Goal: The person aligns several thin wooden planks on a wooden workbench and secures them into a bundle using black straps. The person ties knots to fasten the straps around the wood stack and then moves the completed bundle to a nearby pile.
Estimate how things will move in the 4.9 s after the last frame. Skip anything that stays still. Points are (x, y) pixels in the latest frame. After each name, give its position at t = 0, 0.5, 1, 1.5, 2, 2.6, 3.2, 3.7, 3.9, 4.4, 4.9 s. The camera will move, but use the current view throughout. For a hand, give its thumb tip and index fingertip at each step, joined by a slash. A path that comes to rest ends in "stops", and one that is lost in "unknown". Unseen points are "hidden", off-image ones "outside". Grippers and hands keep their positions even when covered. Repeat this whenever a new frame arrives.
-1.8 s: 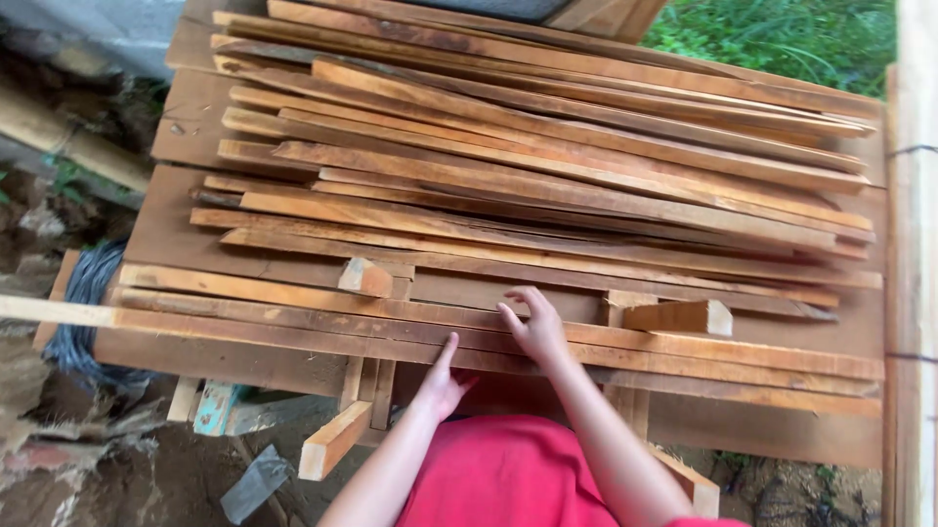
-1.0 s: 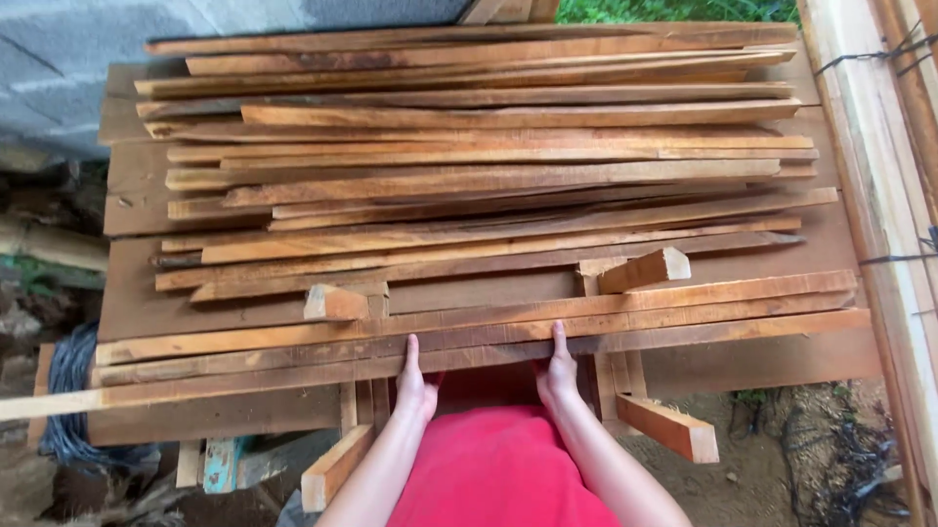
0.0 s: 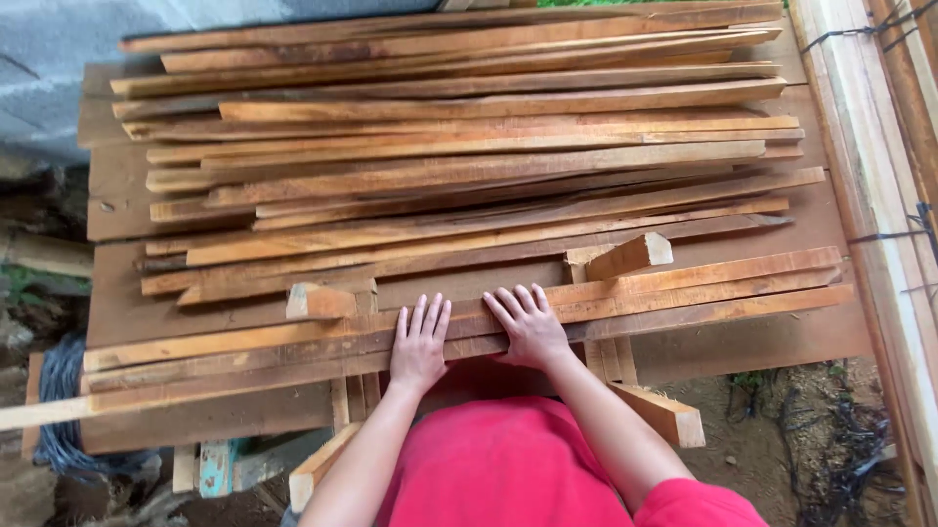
bundle of thin wooden planks: (469, 326) (471, 327) (470, 331) (456, 323) (434, 336) (424, 335) (434, 326) (442, 321) (441, 315) (450, 318) (454, 315)
left hand: (433, 347)/(449, 301) (458, 367)/(450, 297) (458, 369)/(450, 300) (377, 366)/(366, 360) (340, 347)/(351, 369) (354, 318)/(357, 354) (397, 336)/(364, 324) (277, 375)/(247, 345) (250, 395)/(226, 358) (251, 395)/(230, 357) (257, 391)/(238, 354)
right hand: (494, 359)/(487, 294) (498, 363)/(488, 292) (496, 367)/(488, 295) (475, 363)/(480, 282) (368, 337)/(398, 318) (357, 335)/(374, 300) (410, 361)/(389, 312) (335, 365)/(340, 323) (326, 368)/(326, 326) (337, 364)/(335, 324) (322, 373)/(338, 325)

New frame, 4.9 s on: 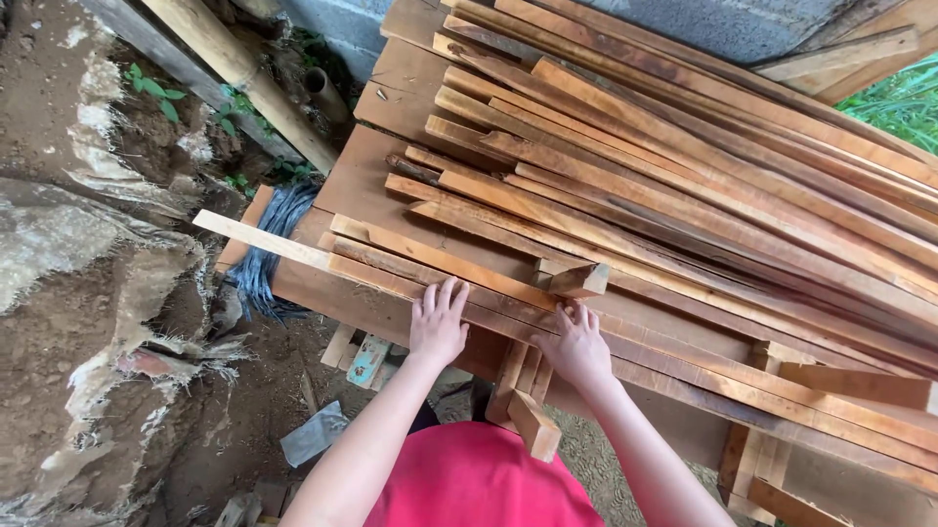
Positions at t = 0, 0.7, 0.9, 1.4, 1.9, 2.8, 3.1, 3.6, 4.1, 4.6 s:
bundle of thin wooden planks: (616, 346) (604, 335) (601, 332) (597, 333) stops
black tying strap: hidden hidden hidden (263, 265) (263, 280) (519, 314) (523, 305) (511, 315) (504, 317) (494, 333)
left hand: (464, 328)/(465, 288) (369, 282)/(376, 278) (284, 269)/(279, 264) (272, 272)/(263, 266) (274, 273)/(273, 271) (441, 332)/(446, 331) (452, 316)/(450, 322) (464, 321)/(474, 306) (459, 333)/(467, 324) (449, 336)/(456, 337)
right hand: (532, 344)/(560, 309) (378, 273)/(389, 250) (325, 273)/(335, 261) (280, 290)/(290, 284) (273, 276)/(292, 272) (493, 242)/(489, 238) (490, 255)/(483, 253) (468, 255)/(493, 268) (480, 253)/(485, 259) (539, 325)/(513, 306)

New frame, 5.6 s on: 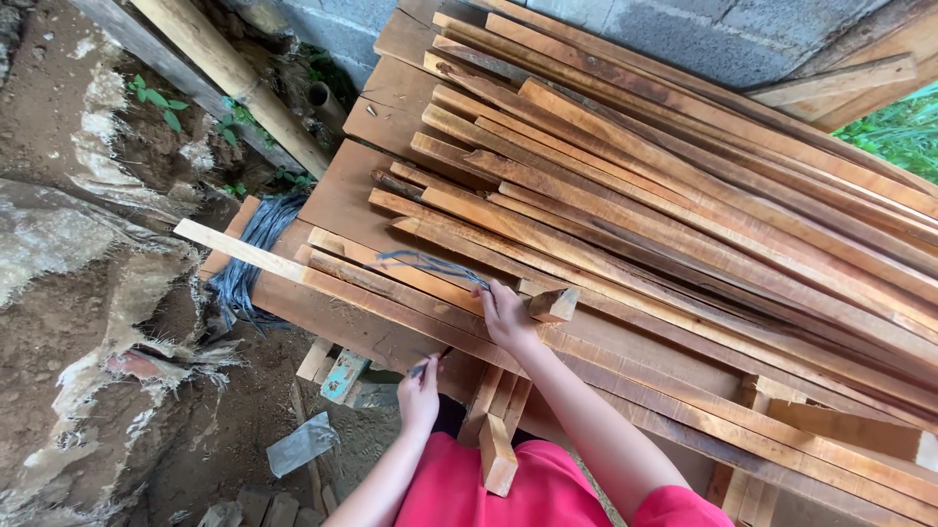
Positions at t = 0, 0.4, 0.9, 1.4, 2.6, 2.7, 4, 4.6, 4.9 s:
left hand: (433, 359)/(439, 356) (437, 334)/(450, 350) (476, 294)/(478, 300) (438, 281)/(429, 260) (472, 295)/(471, 291) (470, 295)/(470, 292) (467, 288)/(464, 287) stops
right hand: (481, 291)/(475, 298) (469, 291)/(469, 284) (475, 302)/(474, 306) (461, 295)/(468, 313) (469, 276)/(468, 282) (468, 283)/(478, 278) (473, 297)/(462, 279) (474, 304)/(470, 301) (470, 299)/(466, 286)

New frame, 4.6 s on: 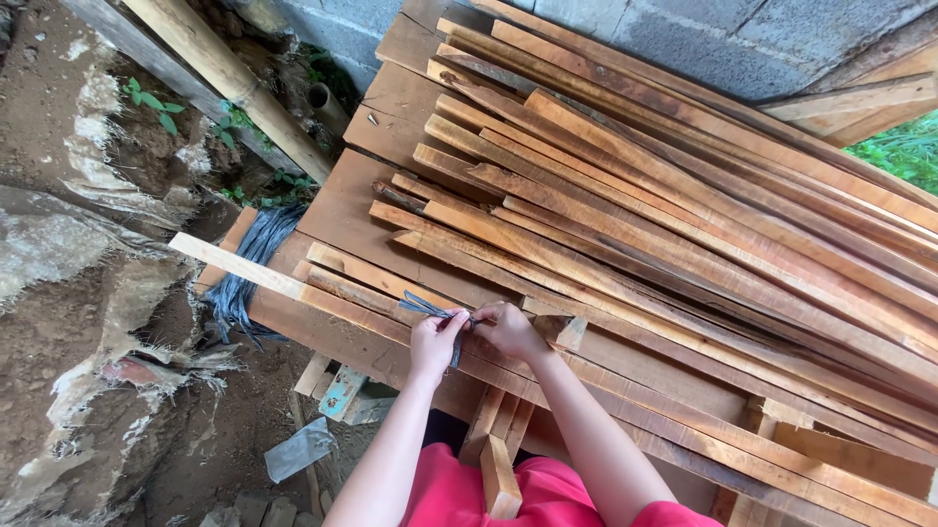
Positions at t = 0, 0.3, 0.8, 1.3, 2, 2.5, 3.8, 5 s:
left hand: (466, 316)/(466, 314) (468, 315)/(465, 311) (480, 321)/(470, 327) (475, 349)/(466, 325) (482, 335)/(463, 306) (458, 343)/(471, 323) (491, 326)/(484, 336) (484, 316)/(485, 336)
right hand: (477, 331)/(473, 328) (473, 325)/(469, 312) (478, 300)/(476, 303) (481, 300)/(481, 305) (482, 301)/(481, 304) (481, 300)/(481, 305) (481, 291)/(477, 305) (490, 284)/(479, 289)

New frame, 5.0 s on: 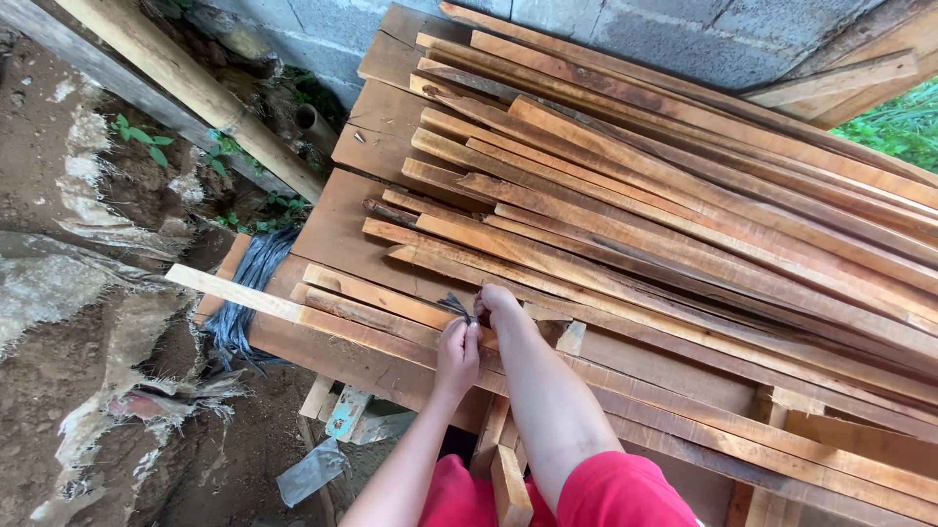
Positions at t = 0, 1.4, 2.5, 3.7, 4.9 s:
left hand: (475, 324)/(478, 344) (464, 325)/(467, 345) (479, 336)/(478, 348) (458, 310)/(463, 307) (465, 313)/(464, 314)
right hand: (485, 291)/(474, 297) (482, 311)/(480, 308) (479, 301)/(474, 311) (471, 305)/(467, 309) (479, 321)/(478, 322)

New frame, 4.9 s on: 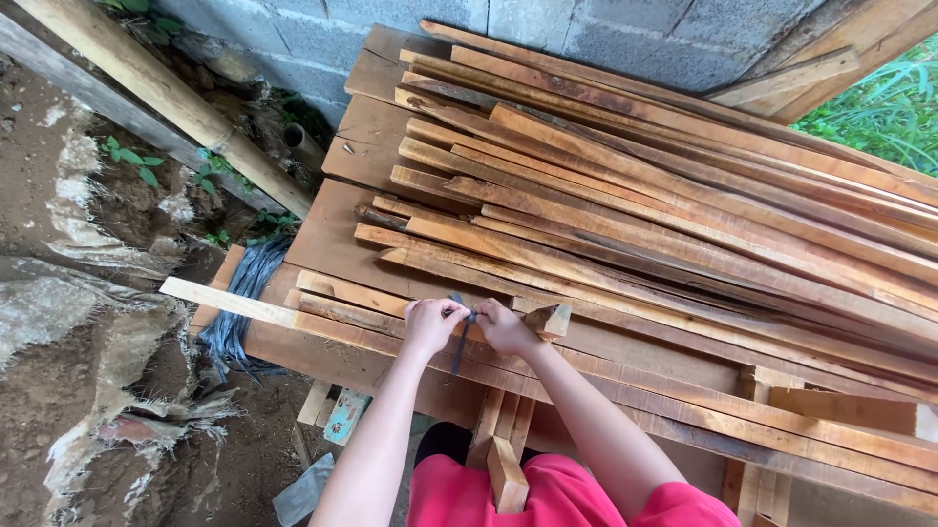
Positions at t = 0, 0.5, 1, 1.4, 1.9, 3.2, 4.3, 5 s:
black tying strap: (467, 318) (471, 317) (470, 318) (469, 315) (469, 321) (478, 309) (471, 319) (452, 340)
left hand: (463, 312)/(462, 313) (462, 313)/(462, 315) (472, 305)/(466, 305) (460, 284)/(458, 291) (464, 278)/(461, 284) (485, 318)/(478, 314) (479, 341)/(467, 309) (378, 376)/(375, 348)
right hand: (477, 318)/(476, 319) (479, 317)/(480, 303) (480, 320)/(484, 318) (482, 329)/(482, 328) (481, 341)/(483, 340) (479, 298)/(470, 309) (473, 313)/(468, 301) (365, 339)/(360, 317)

